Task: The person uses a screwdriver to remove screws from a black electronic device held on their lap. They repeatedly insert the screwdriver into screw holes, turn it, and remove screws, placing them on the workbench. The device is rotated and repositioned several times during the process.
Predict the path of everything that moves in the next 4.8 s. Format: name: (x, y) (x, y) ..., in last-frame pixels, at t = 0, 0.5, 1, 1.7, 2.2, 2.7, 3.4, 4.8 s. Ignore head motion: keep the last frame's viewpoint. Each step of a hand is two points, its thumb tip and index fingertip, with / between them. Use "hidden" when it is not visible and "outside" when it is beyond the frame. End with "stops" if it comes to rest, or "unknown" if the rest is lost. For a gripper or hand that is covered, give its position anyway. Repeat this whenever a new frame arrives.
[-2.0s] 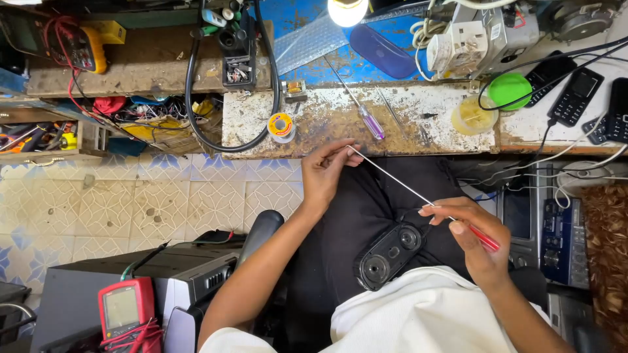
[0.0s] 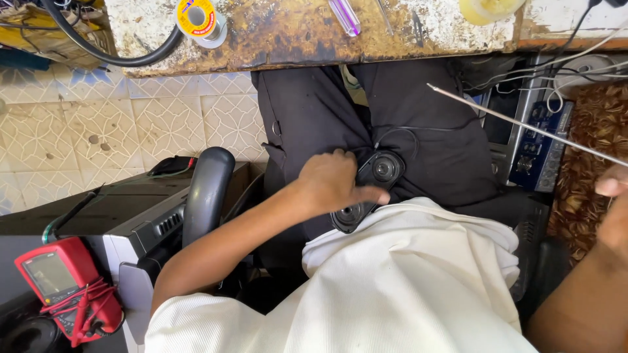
black oval portable speaker: (371, 184) (393, 193) (398, 186) (392, 180) (390, 182) (390, 179) (386, 179) (385, 181)
long red-handled screwdriver: hidden (585, 172) (567, 248) (533, 255) (516, 243) (465, 246) (479, 227) (474, 228)
left hand: (390, 198)/(348, 172) (387, 218)/(364, 183) (389, 202)/(390, 163) (387, 193)/(383, 166) (388, 195)/(383, 167) (388, 191)/(381, 168) (388, 189)/(377, 169) (388, 190)/(375, 169)

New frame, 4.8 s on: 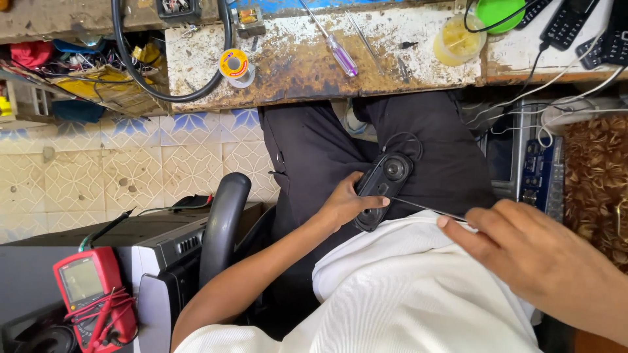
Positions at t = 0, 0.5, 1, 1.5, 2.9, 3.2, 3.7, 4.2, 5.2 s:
long red-handled screwdriver: (461, 219) (461, 209) (461, 210) (463, 215) (466, 206) (470, 219) (474, 214) (459, 216) (459, 209)
right hand: (486, 246)/(447, 222) (469, 227)/(489, 212) (478, 236)/(456, 206) (479, 229)/(479, 216) (466, 224)/(506, 222) (508, 229)/(478, 206) (494, 210)/(483, 228) (509, 236)/(466, 219) (470, 209)/(463, 220)

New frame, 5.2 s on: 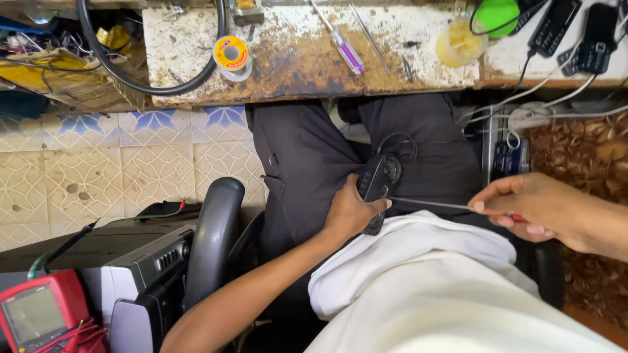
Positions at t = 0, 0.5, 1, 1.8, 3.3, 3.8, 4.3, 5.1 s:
black oval portable speaker: (378, 188) (375, 188) (382, 187) (388, 203) (383, 209) stops
long red-handled screwdriver: (467, 207) (455, 208) (470, 206) (396, 20) (385, 17) (372, 140) (366, 158) (368, 157)
left hand: (389, 201)/(370, 185) (388, 200)/(368, 186) (394, 200)/(378, 183) (385, 195)/(366, 194) (354, 148)/(357, 156) (268, 97)/(255, 74) (275, 105)/(273, 73) (269, 99)/(281, 89)
right hand: (478, 206)/(471, 217) (514, 214)/(462, 210) (493, 197)/(470, 214) (419, 40)/(409, 35) (409, 42)/(402, 29) (406, 165)/(396, 152) (397, 182)/(385, 171) (402, 184)/(391, 172)

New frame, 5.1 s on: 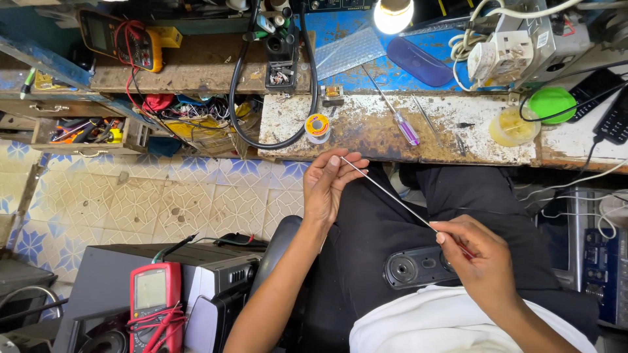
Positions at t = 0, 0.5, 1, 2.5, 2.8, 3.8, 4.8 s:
black oval portable speaker: (428, 266) (428, 266) (428, 266) (450, 264) (457, 257) (422, 265) (428, 257)
long red-handled screwdriver: (412, 211) (422, 211) (454, 209) (611, 242) (609, 236) (578, 243) (534, 288)
left hand: (338, 159)/(347, 152) (352, 164)/(360, 161) (362, 166)/(370, 161) (426, 287)/(404, 253) (423, 253)/(410, 242) (428, 241)/(427, 239) (423, 236)/(429, 229)
right hand: (441, 238)/(431, 226) (457, 237)/(442, 227) (489, 234)/(489, 229) outside outside outside (574, 329)/(623, 327)

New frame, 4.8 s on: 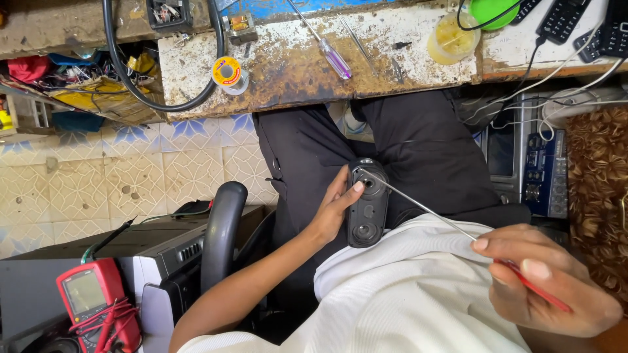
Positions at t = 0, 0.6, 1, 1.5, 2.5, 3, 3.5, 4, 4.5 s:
black oval portable speaker: (368, 204) (368, 204) (354, 202) (348, 203) (343, 207) (343, 207) (346, 210) (335, 215) (325, 210)
long red-handled screwdriver: (461, 230) (451, 235) (433, 197) (402, 175) (398, 166) (398, 159) (419, 167) (458, 190) (463, 203)
left hand: (361, 183)/(370, 174) (366, 185)/(369, 169) (353, 179)/(346, 157) (347, 175)/(340, 161) (345, 174)/(337, 163) (345, 174)/(337, 163) (351, 180)/(335, 165) (359, 188)/(350, 160) (359, 187)/(345, 152)
right hand: (498, 265)/(541, 263) (479, 266)/(499, 258) (447, 215)/(461, 199) (426, 183)/(407, 145) (403, 184)/(411, 162) (442, 161)/(394, 150) (440, 182)/(449, 169) (489, 204)/(485, 180) (501, 214)/(477, 227)

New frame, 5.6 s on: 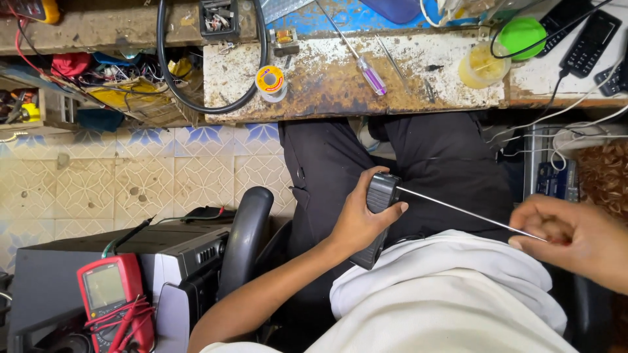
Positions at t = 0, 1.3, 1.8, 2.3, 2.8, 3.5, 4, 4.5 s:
black oval portable speaker: (377, 218) (375, 220) (371, 219) (372, 219) (370, 218) (371, 221) (358, 198) (361, 220)
long red-handled screwdriver: (496, 223) (492, 219) (479, 204) (480, 199) (489, 207) (486, 208) (484, 197) (457, 213)
left hand: (404, 204)/(390, 174) (402, 201)/(386, 173) (396, 198)/(382, 175) (398, 196)/(384, 174) (396, 197)/(381, 170) (397, 198)/(384, 173) (365, 175)/(354, 146) (338, 199)/(371, 165)
right hand: (512, 244)/(517, 239) (509, 220)/(502, 235) (515, 224)/(491, 202) (538, 217)/(497, 200) (498, 209)/(491, 222) (506, 211)/(491, 222) (532, 225)/(505, 199) (469, 238)/(464, 241)

